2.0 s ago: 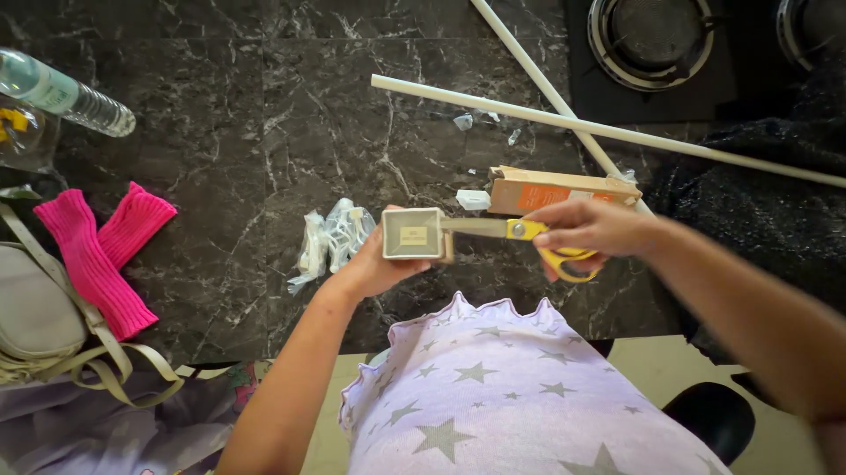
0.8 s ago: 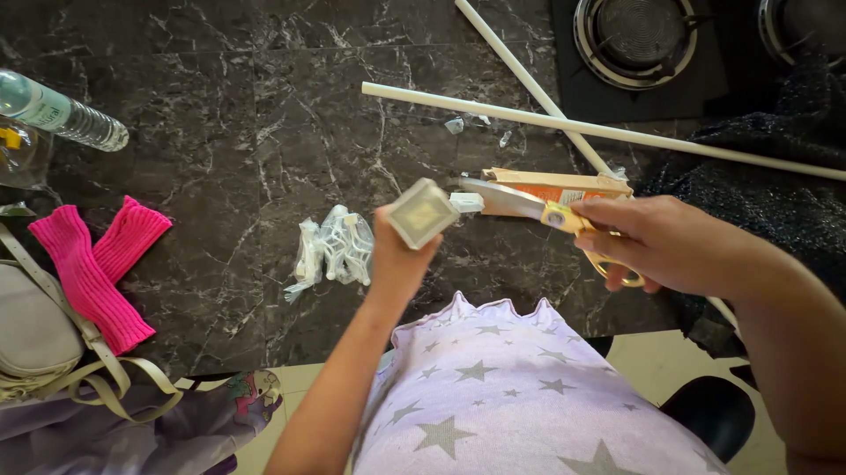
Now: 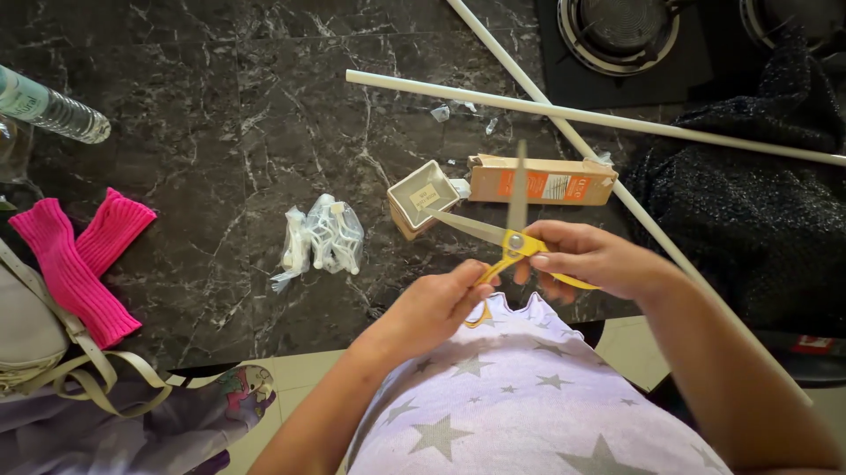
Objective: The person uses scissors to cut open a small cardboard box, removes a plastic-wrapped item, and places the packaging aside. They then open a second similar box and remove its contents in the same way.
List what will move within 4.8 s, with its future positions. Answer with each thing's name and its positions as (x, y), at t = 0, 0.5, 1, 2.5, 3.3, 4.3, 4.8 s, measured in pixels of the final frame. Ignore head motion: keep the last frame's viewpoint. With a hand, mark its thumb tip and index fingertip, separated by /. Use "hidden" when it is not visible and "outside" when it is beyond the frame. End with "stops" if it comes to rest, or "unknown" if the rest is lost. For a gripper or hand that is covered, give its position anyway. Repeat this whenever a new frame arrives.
yellow-handled scissors: (516, 247) (549, 204) (551, 194) (532, 187) (537, 192) (523, 242) (505, 250)
long cardboard box with white end cap: (423, 201) (424, 200) (430, 202) (441, 205) (442, 218) (443, 222) (420, 231)
left hand: (488, 289)/(487, 282) (440, 229)/(392, 168) (438, 224)/(410, 180) (442, 228)/(418, 199) (442, 240)/(421, 203) (444, 235)/(416, 204) (444, 239)/(422, 212)
right hand: (538, 259)/(517, 255) (567, 209)/(569, 210) (568, 192)/(579, 203) (552, 198)/(570, 187) (553, 188)/(546, 198) (540, 270)/(542, 233) (524, 270)/(522, 240)

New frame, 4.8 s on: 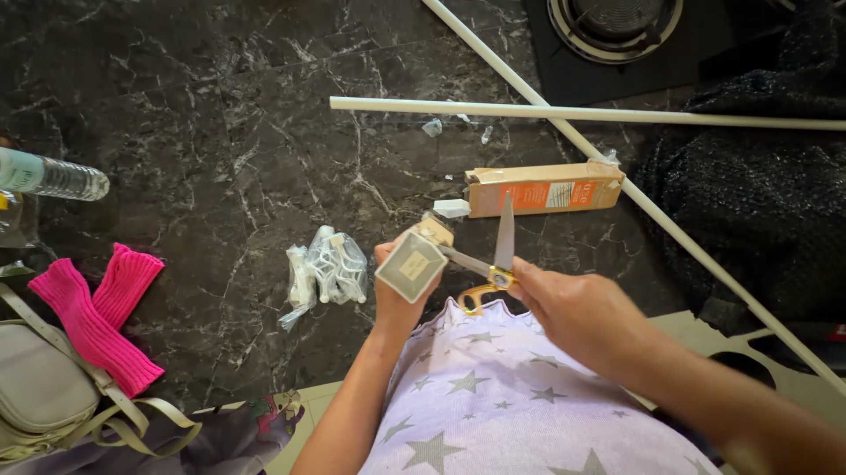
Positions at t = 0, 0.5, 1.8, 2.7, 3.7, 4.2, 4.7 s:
yellow-handled scissors: (498, 276) (525, 258) (539, 278) (518, 287) (520, 242) (521, 216) (470, 205)
long cardboard box with white end cap: (416, 260) (435, 268) (410, 273) (413, 280) (416, 241) stops
left hand: (441, 265)/(416, 241) (456, 288)/(445, 265) (439, 295)/(392, 251) (445, 306)/(394, 261) (447, 259)/(400, 217) stops
right hand: (519, 296)/(515, 263) (538, 276)/(536, 237) (570, 308)/(537, 261) (552, 313)/(534, 277) (526, 221)/(538, 209) (488, 195)/(496, 185) (515, 206)/(524, 198)

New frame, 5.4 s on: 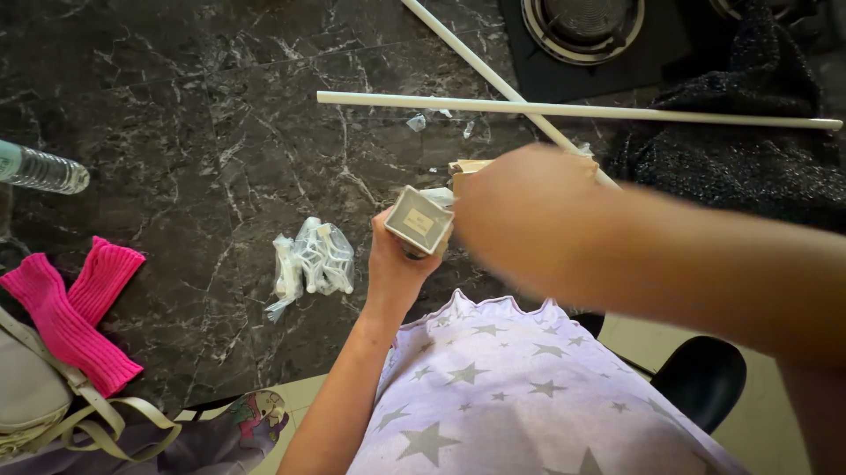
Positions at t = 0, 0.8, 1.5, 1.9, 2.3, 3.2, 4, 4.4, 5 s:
yellow-handled scissors: (487, 217) (496, 243) (475, 225) (498, 213) (477, 235) (496, 223) (483, 245) (496, 257) (529, 253)
long cardboard box with white end cap: (419, 224) (419, 234) (397, 216) (396, 224) (397, 221) (401, 236) (413, 238) (422, 264) (432, 244)
left hand: (443, 249)/(405, 209) (445, 249)/(404, 213) (430, 233)/(383, 201) (420, 248)/(385, 212) (428, 230)/(386, 211) (428, 263)/(394, 218) (445, 255)/(400, 226) (446, 285)/(404, 244) (451, 261)/(407, 223)
right hand: (546, 256)/(533, 228) (514, 269)/(502, 218) (492, 249)/(480, 211) (514, 227)/(491, 203) (493, 264)/(484, 215) (512, 239)/(491, 213) (495, 269)/(485, 231) (505, 261)/(488, 245) (549, 261)/(532, 237)

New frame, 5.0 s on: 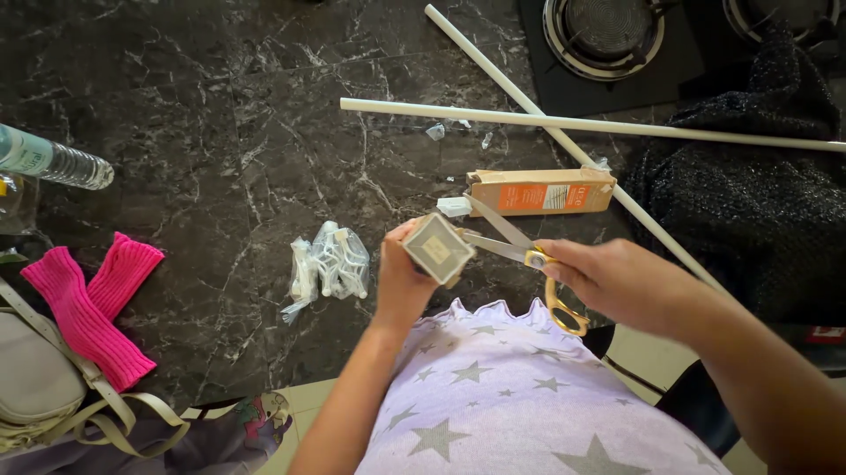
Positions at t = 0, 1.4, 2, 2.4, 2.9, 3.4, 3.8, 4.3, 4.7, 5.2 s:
yellow-handled scissors: (534, 261) (524, 223) (476, 204) (522, 217) (515, 258) (569, 229) (548, 229) (548, 224) (552, 215) (487, 209)
long cardboard box with white end cap: (439, 251) (437, 239) (445, 233) (442, 238) (434, 221) (437, 218) (438, 226) (439, 227) (444, 228) (457, 238)
left hand: (457, 268)/(415, 229) (456, 260)/(416, 224) (461, 255)/(425, 213) (443, 267)/(423, 216) (462, 251)/(411, 195) (448, 244)/(424, 196) (442, 250)/(427, 199) (445, 253)/(428, 200) (450, 252)/(433, 200) (478, 263)/(437, 211)
right hand: (554, 270)/(537, 246) (533, 232)/(533, 224) (533, 227)/(521, 204) (537, 231)/(509, 199) (521, 273)/(515, 243) (590, 246)/(574, 226) (559, 238)/(555, 230) (568, 232)/(558, 221) (554, 219)/(558, 226) (521, 234)/(524, 235)

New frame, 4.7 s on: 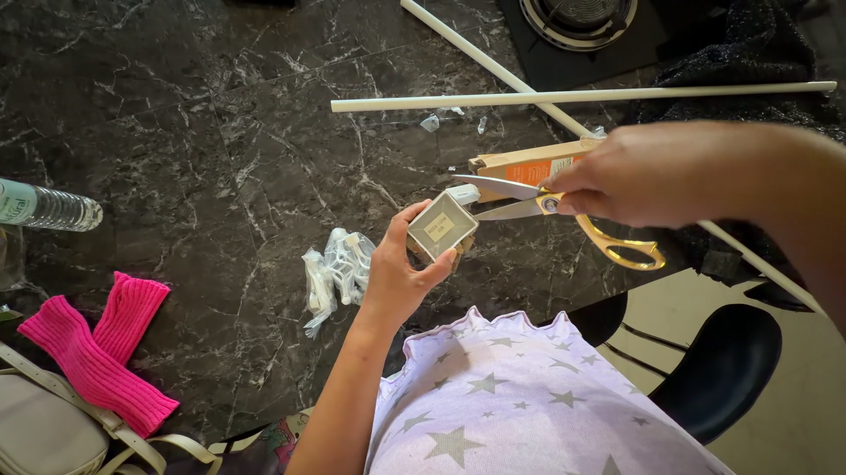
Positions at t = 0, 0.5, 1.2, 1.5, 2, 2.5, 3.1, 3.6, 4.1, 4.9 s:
yellow-handled scissors: (550, 205) (481, 207) (510, 237) (523, 239) (534, 245) (517, 257) (487, 279) (520, 251) (513, 240) (513, 240)
long cardboard box with white end cap: (442, 231) (456, 240) (447, 259) (451, 270) (457, 255) (450, 246) (429, 242) (391, 219) (414, 238) (434, 263)
left hand: (452, 254)/(426, 204) (482, 262)/(432, 215) (441, 278)/(431, 238) (441, 285)/(439, 242) (442, 262)/(450, 228) (418, 236)/(435, 217) (365, 231)/(405, 217) (319, 212)/(355, 193) (371, 239)/(381, 214) (419, 276)/(405, 229)
right hand: (552, 209)/(558, 214) (521, 228)/(524, 228) (508, 245)/(498, 239) (531, 237)/(511, 244) (544, 251)/(531, 242) (525, 252)/(505, 264) (489, 266)/(457, 272) (529, 265)/(522, 240) (449, 281)/(455, 226) (434, 298)/(443, 240)

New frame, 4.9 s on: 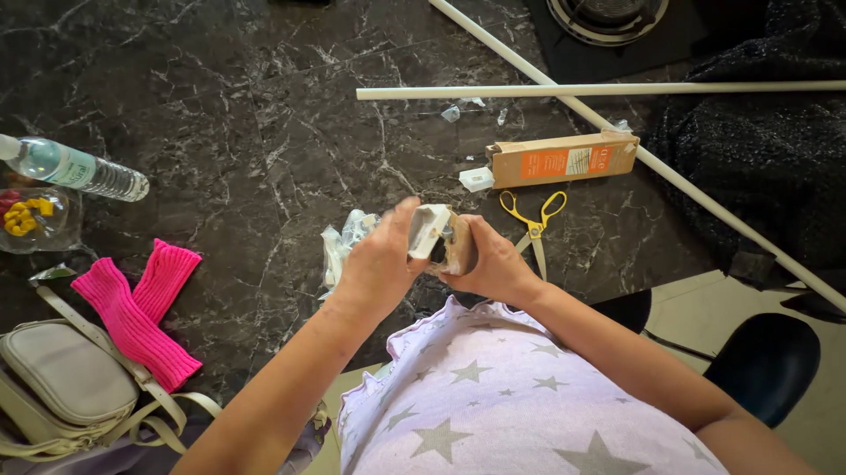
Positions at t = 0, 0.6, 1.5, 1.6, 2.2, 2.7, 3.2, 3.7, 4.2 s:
long cardboard box with white end cap: (443, 241) (470, 271) (501, 275) (501, 283) (519, 296) (500, 288) (504, 284) (496, 277) (546, 280)
clear plastic bag of white connectors: hidden hidden hidden hidden (428, 268) (394, 266) (337, 182) (329, 196) (329, 196)
left hand: (426, 252)/(415, 204) (425, 257)/(429, 254) (450, 264)/(470, 251) (459, 277)/(470, 263) (414, 263)/(413, 250) (376, 216)/(375, 222) (313, 184)/(321, 195) (358, 206)/(378, 216) (449, 288)/(449, 262)
right hand: (440, 277)/(453, 221) (486, 313)/(473, 243) (492, 302)/(488, 247) (498, 315)/(488, 259) (494, 311)/(481, 251) (466, 310)/(456, 243) (484, 297)/(487, 235) (479, 295)/(476, 230) (498, 306)/(477, 238)

